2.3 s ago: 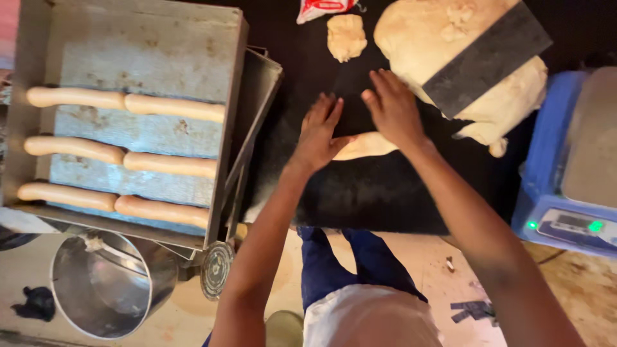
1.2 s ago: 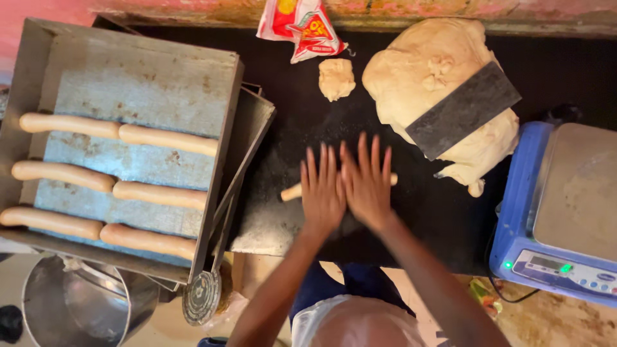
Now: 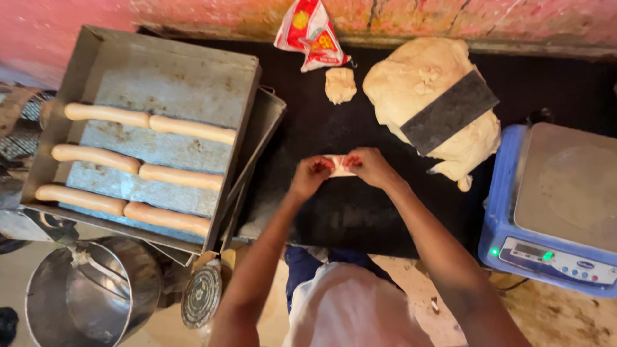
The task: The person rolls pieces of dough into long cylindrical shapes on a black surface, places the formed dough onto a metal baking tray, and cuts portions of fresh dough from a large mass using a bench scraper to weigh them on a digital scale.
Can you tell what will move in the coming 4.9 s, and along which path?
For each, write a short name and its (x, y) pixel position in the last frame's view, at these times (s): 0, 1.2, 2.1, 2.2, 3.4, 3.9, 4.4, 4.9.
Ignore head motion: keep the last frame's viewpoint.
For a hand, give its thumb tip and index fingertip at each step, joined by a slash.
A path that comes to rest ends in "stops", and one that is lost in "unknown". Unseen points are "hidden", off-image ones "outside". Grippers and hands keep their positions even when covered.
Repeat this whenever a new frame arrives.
small dough piece: (337, 165) (334, 147) (339, 157) (338, 154) (335, 169) (342, 172) (338, 150) (335, 146)
left hand: (331, 169)/(333, 167) (295, 118)/(288, 105) (354, 140)/(342, 107) (353, 140)/(341, 109) (337, 195)/(335, 177) (347, 218)/(342, 181) (343, 186)/(339, 146) (342, 176)/(334, 151)
right hand: (348, 168)/(346, 164) (355, 94)/(366, 75) (339, 122)/(343, 108) (338, 118)/(341, 105) (349, 195)/(342, 181) (339, 208)/(348, 184) (333, 162)/(343, 144) (333, 116)/(345, 91)

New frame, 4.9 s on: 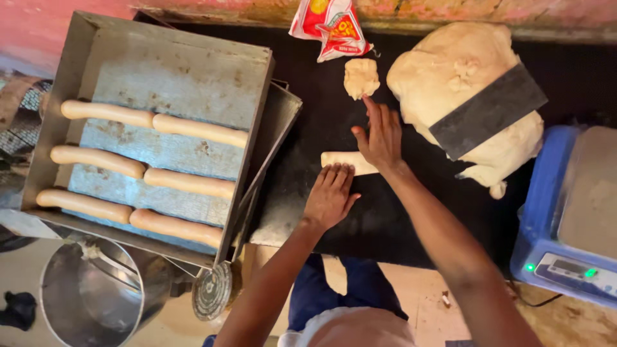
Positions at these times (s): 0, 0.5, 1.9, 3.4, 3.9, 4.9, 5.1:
small dough piece: (351, 163) (361, 166) (358, 143) (353, 161) (351, 187) (367, 210) (365, 179)
left hand: (358, 194)/(350, 167) (352, 154)/(354, 139) (371, 164)/(355, 117) (327, 169)/(305, 154) (338, 191)/(324, 172) (380, 274)/(354, 214) (382, 188)/(352, 146)
right hand: (350, 132)/(363, 101) (357, 127)/(361, 109) (339, 162)/(361, 121) (333, 159)/(339, 134) (374, 198)/(365, 179) (360, 237)/(359, 213) (363, 173)/(360, 150)

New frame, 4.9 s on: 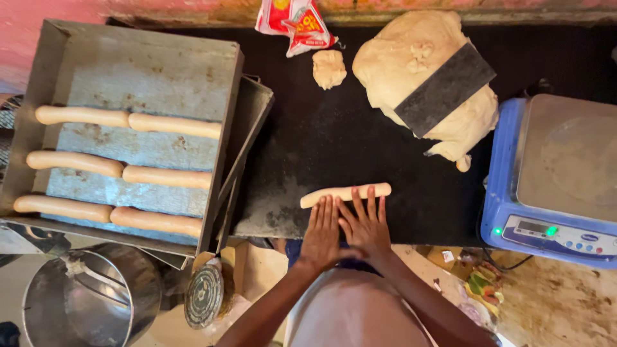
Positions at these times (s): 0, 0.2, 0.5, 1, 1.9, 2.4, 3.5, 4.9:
small dough piece: (345, 194) (341, 164) (335, 174) (336, 159) (333, 168) (328, 160) (332, 195) (173, 78)
left hand: (361, 254)/(333, 199) (357, 171)/(325, 133) (343, 225)/(319, 169) (343, 154)/(311, 116) (334, 218)/(320, 164) (331, 168)/(310, 126) (303, 196)/(299, 186) (208, 214)/(211, 204)
right hand: (340, 221)/(337, 197) (338, 158)/(334, 136) (334, 195)/(327, 172) (327, 147)/(325, 124) (332, 189)/(326, 166) (332, 157)/(329, 131) (354, 202)/(348, 185) (329, 62)/(345, 63)

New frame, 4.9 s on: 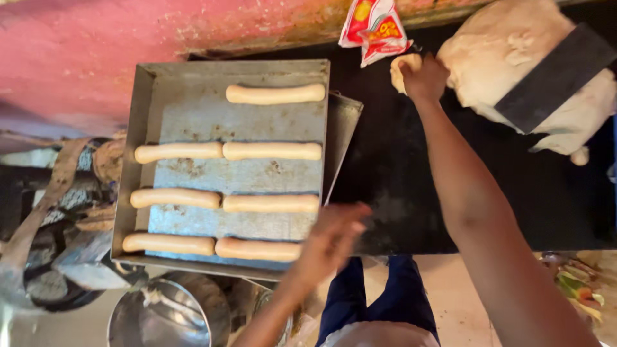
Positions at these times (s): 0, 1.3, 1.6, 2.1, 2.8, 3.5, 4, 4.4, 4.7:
small dough piece: (408, 73) (458, 200) (451, 171) (540, 131) (436, 191) (461, 188) (440, 179) (428, 185) (435, 178)
left hand: (357, 227)/(360, 217) (400, 211)/(390, 192) (401, 213)/(391, 195) (395, 212)/(388, 194) (398, 210)/(391, 191) (399, 212)/(392, 193) (414, 164)/(409, 143) (427, 148)/(413, 128) (432, 157)/(419, 135)
right hand: (404, 62)/(422, 60) (443, 212)/(440, 198) (427, 154)/(433, 146) (504, 157)/(522, 136) (417, 187)/(428, 172) (438, 204)/(437, 191) (422, 138)/(432, 114) (431, 139)/(430, 120) (433, 149)/(432, 128)

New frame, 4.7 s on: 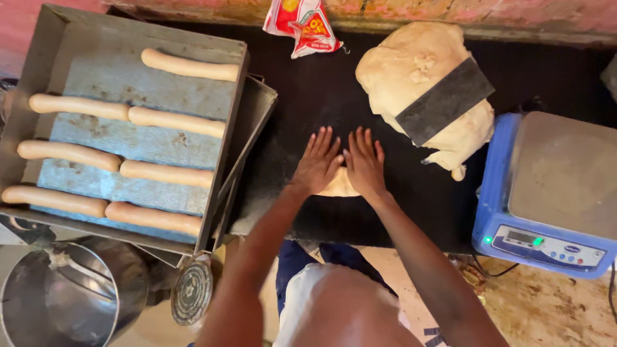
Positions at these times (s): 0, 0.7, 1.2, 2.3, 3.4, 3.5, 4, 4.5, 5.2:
left hand: (342, 163)/(338, 140) (348, 214)/(334, 157) (329, 133)/(315, 110) (291, 165)/(275, 145) (317, 176)/(311, 150) (307, 157)/(302, 131) (353, 157)/(354, 131) (284, 159)/(270, 135) (335, 150)/(332, 124)
right hand: (346, 156)/(349, 136) (328, 184)/(340, 156) (344, 138)/(354, 117) (377, 156)/(379, 145) (349, 181)/(348, 179) (351, 175)/(348, 173) (363, 149)/(368, 123) (332, 143)/(351, 108) (349, 132)/(353, 112)

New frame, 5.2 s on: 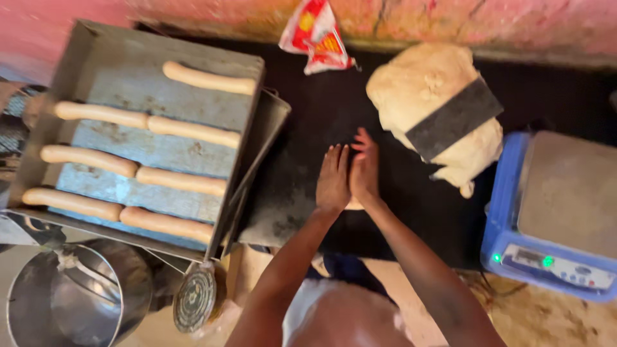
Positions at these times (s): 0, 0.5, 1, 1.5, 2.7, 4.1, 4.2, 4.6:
small dough piece: (348, 196) (351, 201) (351, 207) (351, 212) (347, 196) (349, 197) (351, 193) (349, 200)
left hand: (347, 171)/(343, 146) (363, 196)/(355, 155) (348, 237)/(351, 220) (348, 248)/(351, 225) (357, 245)/(345, 194) (343, 241)/(339, 202) (345, 234)/(340, 208) (343, 203)/(347, 187)
right hand: (361, 156)/(365, 135) (355, 171)/(362, 147) (344, 257)/(360, 216) (343, 258)/(358, 222) (338, 230)/(353, 195) (351, 155)/(363, 125) (375, 137)/(377, 116) (348, 227)/(354, 190)

